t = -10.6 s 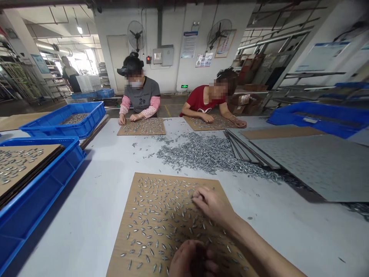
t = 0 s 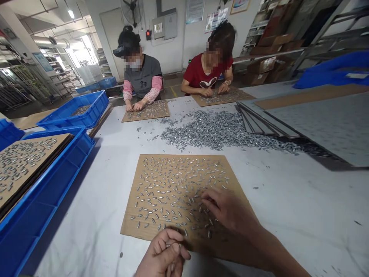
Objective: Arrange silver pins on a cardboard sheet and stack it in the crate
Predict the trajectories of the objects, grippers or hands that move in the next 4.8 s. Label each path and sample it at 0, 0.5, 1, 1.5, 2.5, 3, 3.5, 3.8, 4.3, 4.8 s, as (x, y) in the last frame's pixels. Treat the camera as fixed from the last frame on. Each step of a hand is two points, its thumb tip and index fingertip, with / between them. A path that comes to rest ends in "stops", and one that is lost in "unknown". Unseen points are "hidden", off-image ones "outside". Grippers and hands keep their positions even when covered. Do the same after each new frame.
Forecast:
handful of silver pins: (171, 257) (192, 261) (150, 263) (146, 252) (139, 234) (142, 234) (147, 242) (152, 244) (146, 261) hidden
left hand: (179, 244)/(181, 244) (185, 245)/(185, 262) (157, 238)/(165, 236) (128, 228)/(135, 229) (135, 233)/(140, 232) (142, 233)/(144, 235) (163, 242)/(158, 243) (172, 245)/(164, 246) (148, 232)/(156, 244) (146, 235)/(153, 244)

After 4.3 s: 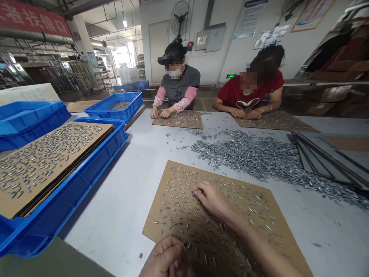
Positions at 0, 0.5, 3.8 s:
left hand: (179, 240)/(181, 255) (174, 242)/(176, 253) (167, 230)/(186, 243)
right hand: (197, 190)/(195, 195) (191, 188)/(188, 190) (181, 224)/(178, 233)

